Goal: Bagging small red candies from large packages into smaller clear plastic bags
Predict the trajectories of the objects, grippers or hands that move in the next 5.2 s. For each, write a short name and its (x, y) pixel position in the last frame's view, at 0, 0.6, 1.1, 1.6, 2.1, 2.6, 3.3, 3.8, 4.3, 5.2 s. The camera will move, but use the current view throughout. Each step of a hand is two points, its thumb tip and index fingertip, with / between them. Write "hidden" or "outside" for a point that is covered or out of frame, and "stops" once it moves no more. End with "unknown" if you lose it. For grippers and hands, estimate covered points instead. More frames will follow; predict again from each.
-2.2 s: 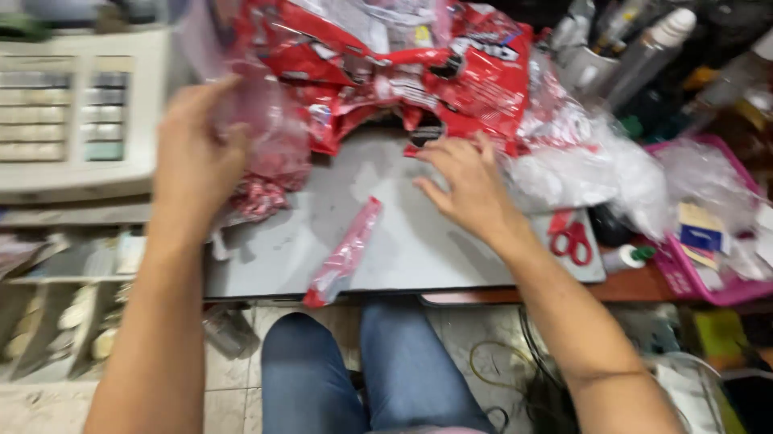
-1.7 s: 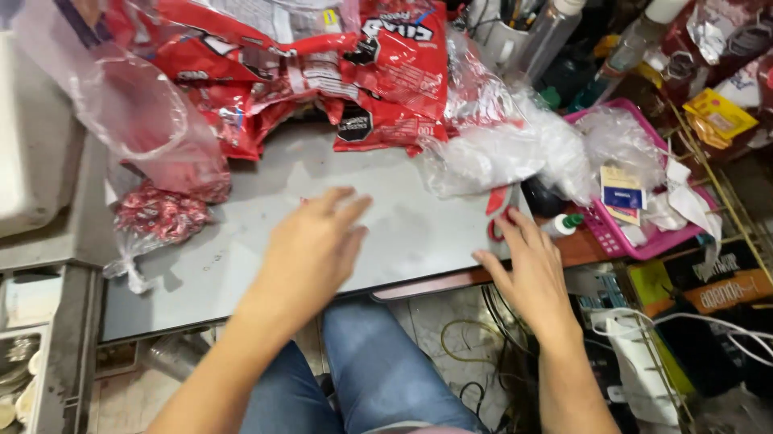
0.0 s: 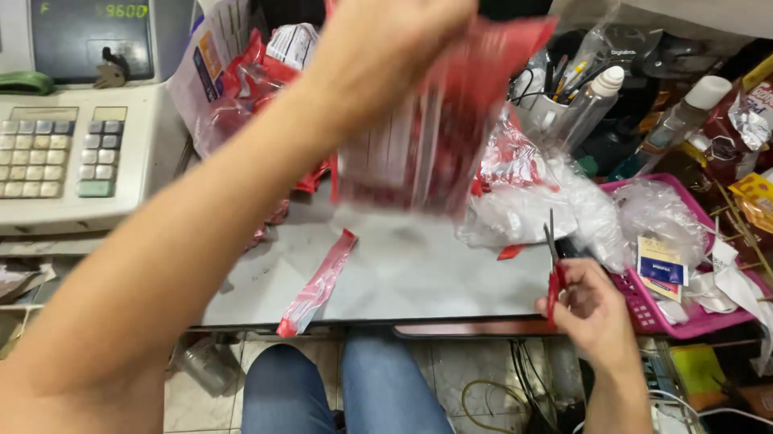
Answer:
red-handled scissors: (554, 271) (510, 232) (484, 189) (450, 188) (412, 179) (359, 193) (395, 107) (417, 207) (417, 208) (372, 241)
large red Chao candy package: (417, 127) (360, 226) (348, 226) (353, 233) (340, 230) (307, 240) (316, 155) (363, 190) (341, 159) hidden
red and clear plastic wrapper strip: hidden hidden hidden hidden hidden (416, 79) (316, 310) (376, 105) (350, 71) hidden
left hand: (463, 40)/(446, 28) (414, 181)/(413, 185) (433, 176)/(423, 175) (439, 163)/(431, 171) (432, 140)/(428, 147) (417, 91)/(387, 94) (332, 211)/(335, 207) (354, 164)/(332, 160) (336, 109)/(301, 99) unknown
right hand: (542, 304)/(556, 286) (519, 266)/(550, 240) (512, 218)/(524, 185) (464, 203)/(494, 185) (411, 186)/(441, 178) (364, 203)/(352, 160) (368, 135)/(401, 88) (413, 221)/(434, 196) (421, 236)/(443, 209) (380, 267)/(391, 228)

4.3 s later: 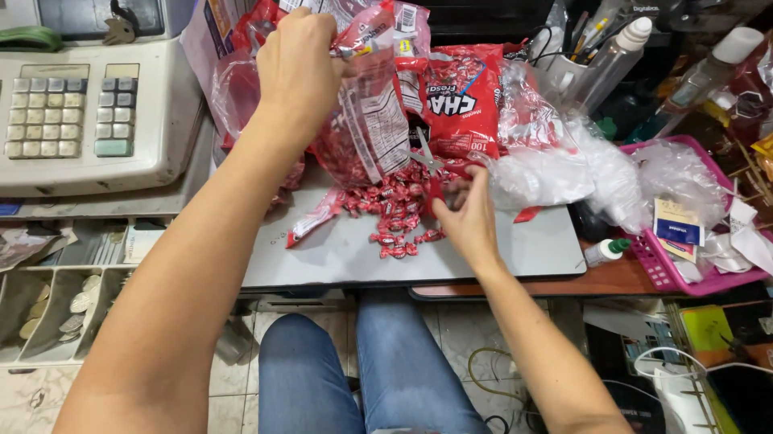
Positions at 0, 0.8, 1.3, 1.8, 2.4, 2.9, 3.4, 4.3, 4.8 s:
red-handled scissors: (432, 175) (386, 209) (390, 211) (392, 206) (455, 196) (465, 201) (530, 183) (424, 116) (496, 38)
large red Chao candy package: (362, 118) hidden hidden (323, 2) (324, 15) stops
large red Chao candy package: (461, 101) (461, 101) (461, 101) (461, 101) (484, 61) (478, 60) (447, 55) (252, 252) hidden
red and clear plastic wrapper strip: (365, 29) hidden hidden hidden hidden hidden (225, 148) (135, 215) hidden
right hand: (436, 204)/(459, 175) (395, 236)/(406, 197) (392, 236)/(407, 197) (393, 232)/(410, 195) (425, 208)/(460, 189) (441, 201)/(467, 190) (498, 185)/(514, 183) (419, 157)/(451, 114) (445, 91)/(520, 44)

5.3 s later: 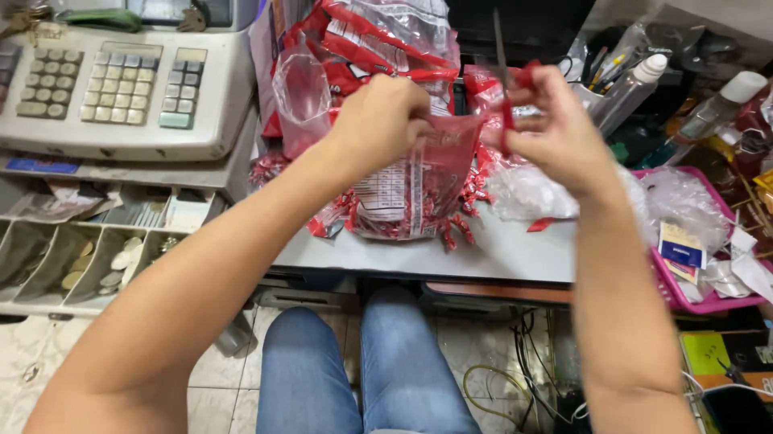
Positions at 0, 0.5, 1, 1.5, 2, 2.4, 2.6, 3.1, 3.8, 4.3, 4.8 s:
red-handled scissors: (506, 87) (517, 145) (499, 132) (485, 132) (451, 130) (424, 130) (423, 127) (406, 121) (534, 118) (561, 147) hidden
large red Chao candy package: (411, 181) (412, 175) (409, 173) (405, 174) (397, 177) (395, 176) (390, 166) (392, 163) (442, 128) (529, 53) (624, 80)
red and clear plastic wrapper strip: hidden hidden hidden hidden hidden hidden (317, 249) (349, 233) (397, 205) (463, 142) (506, 130)
left hand: (427, 129)/(418, 134) (413, 125)/(415, 124) (419, 121)/(411, 125) (420, 121)/(409, 122) (411, 117)/(409, 117) (411, 95)/(406, 65) (355, 147)/(352, 142) (367, 129)/(370, 130) (387, 74)/(384, 102) outside outside/(531, 8)
right hand: (483, 138)/(509, 89) (535, 182)/(552, 152) (516, 160)/(553, 133) (494, 158)/(527, 138) (454, 155)/(471, 150) (441, 139)/(464, 132) (428, 143)/(462, 138) (408, 142)/(455, 123) (531, 125)/(543, 125) (564, 152)/(568, 147) (522, 132)/(512, 127)

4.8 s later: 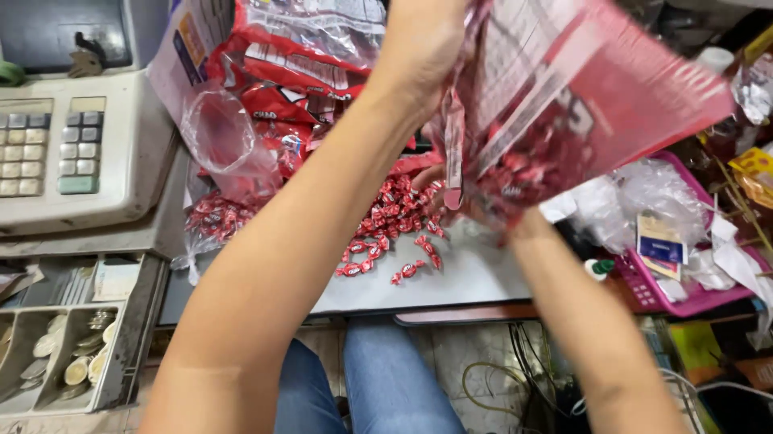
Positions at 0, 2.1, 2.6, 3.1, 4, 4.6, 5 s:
small clear plastic bag of red candies: (230, 145) (230, 145) (230, 145) (230, 145) (276, 174) (388, 254) (381, 249)
large red Chao candy package: (568, 108) hidden (432, 47) stops
red and clear plastic wrapper strip: (454, 151) (351, 235) (374, 147) (401, 42) (404, 90) stops
left hand: outside/(464, 8) (435, 264)/(443, 252) (505, 77)/(512, 68) (386, 65)/(349, 43) (272, 120)/(329, 94) (419, 201)/(428, 155) (392, 202)/(403, 156)

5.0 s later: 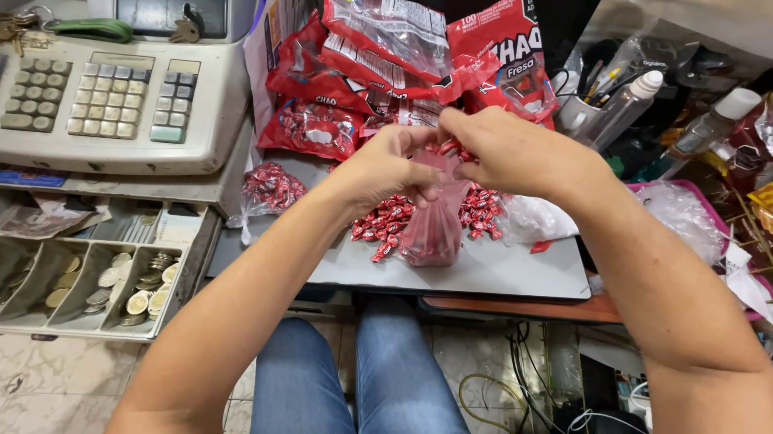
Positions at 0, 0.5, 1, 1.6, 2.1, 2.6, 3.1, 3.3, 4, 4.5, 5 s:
small clear plastic bag of red candies: (435, 217) (435, 208) (443, 227) (424, 290) (398, 273) (385, 268) (428, 252) (426, 249) (417, 279) (400, 287) (400, 283)
left hand: (447, 179)/(457, 143) (427, 168)/(443, 146) (419, 207)/(462, 270) (441, 260)/(487, 276) (424, 286)/(429, 297) (408, 267)/(429, 269) (387, 273)/(433, 300) (390, 278)/(432, 319) (420, 267)/(465, 268) (430, 306)/(441, 301) (426, 301)/(440, 315)
right hand: (459, 176)/(453, 144) (471, 117)/(468, 97) (440, 208)/(461, 210) (442, 311)/(448, 314) (531, 288)/(495, 297) (462, 298)/(475, 261) (437, 207)/(435, 210) (441, 205)/(440, 205) (465, 318)/(453, 323) (432, 332)/(455, 305) (510, 300)/(494, 344)

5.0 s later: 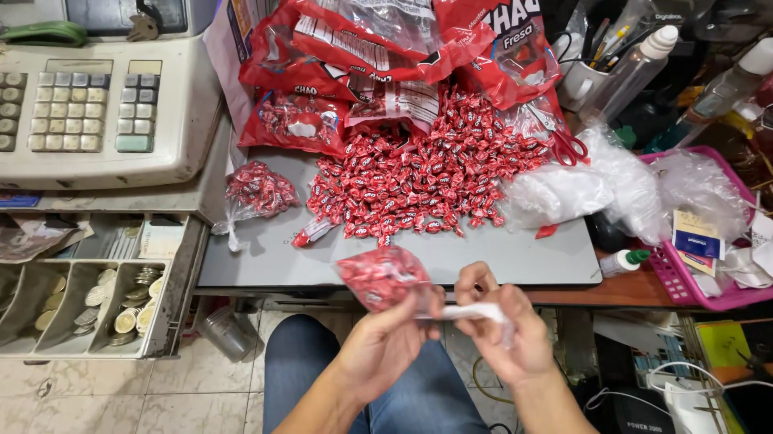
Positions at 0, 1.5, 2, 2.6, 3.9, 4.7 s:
small clear plastic bag of red candies: (386, 281) (435, 305) (426, 312) (458, 342) (274, 140) (274, 140)
left hand: (416, 297)/(432, 312) (417, 296)/(426, 288) (430, 308)/(433, 310) (448, 314)/(447, 321) (340, 130)/(337, 124) (337, 142)/(334, 133)
right hand: (505, 292)/(490, 338) (427, 309)/(448, 294) (433, 303)/(435, 299) (485, 269)/(477, 265) (441, 109)/(431, 103) (423, 158)/(415, 154)

